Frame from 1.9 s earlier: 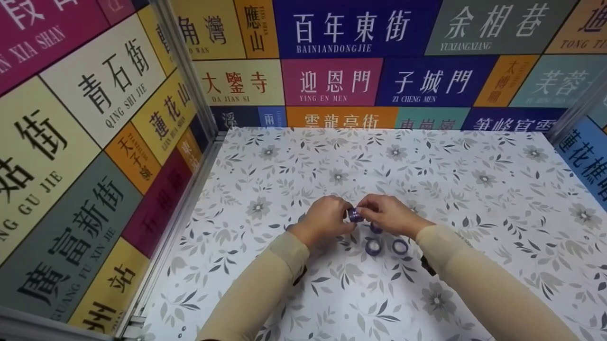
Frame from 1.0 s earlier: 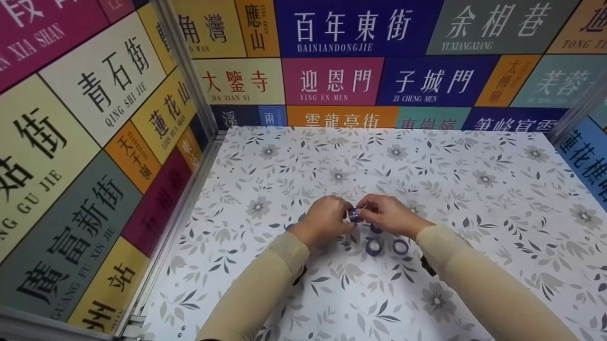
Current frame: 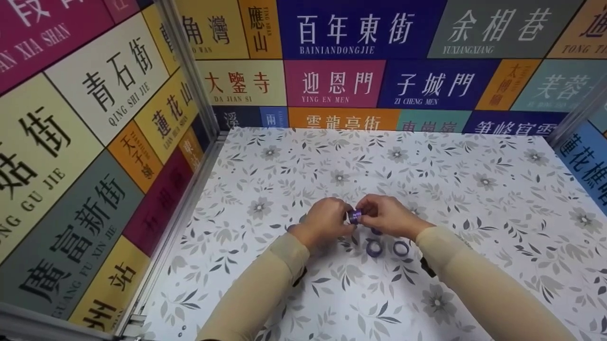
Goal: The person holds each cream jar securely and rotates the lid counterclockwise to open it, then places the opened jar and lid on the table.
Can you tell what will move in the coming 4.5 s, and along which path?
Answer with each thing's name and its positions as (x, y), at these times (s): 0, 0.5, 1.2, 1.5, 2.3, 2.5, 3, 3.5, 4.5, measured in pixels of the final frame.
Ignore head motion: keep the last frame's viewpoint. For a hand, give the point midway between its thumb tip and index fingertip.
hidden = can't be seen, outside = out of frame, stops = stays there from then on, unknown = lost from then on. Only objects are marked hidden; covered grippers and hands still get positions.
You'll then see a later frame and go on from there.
small purple cream jar: (352, 217) (352, 217) (349, 216) (347, 217) (341, 217) stops
left hand: (356, 217) (356, 216) (353, 216) (351, 217) (345, 217) stops

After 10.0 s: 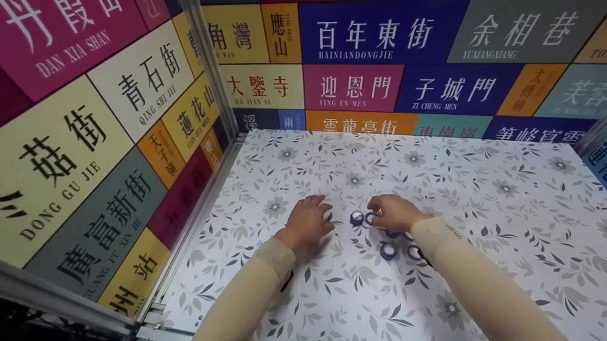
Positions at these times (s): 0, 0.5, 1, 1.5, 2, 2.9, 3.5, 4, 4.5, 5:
small purple cream jar with lid: hidden (308, 232) (308, 232) (307, 231) (312, 230) (321, 229) (325, 229) (329, 228) stops
left hand: (337, 211) (313, 221) (310, 228) (311, 227) (315, 228) (325, 225) (329, 225) (334, 223) stops
right hand: (377, 210) (366, 208) (345, 215) (344, 217) (338, 221) (336, 222) (335, 221) (336, 222) (340, 223) (342, 223)

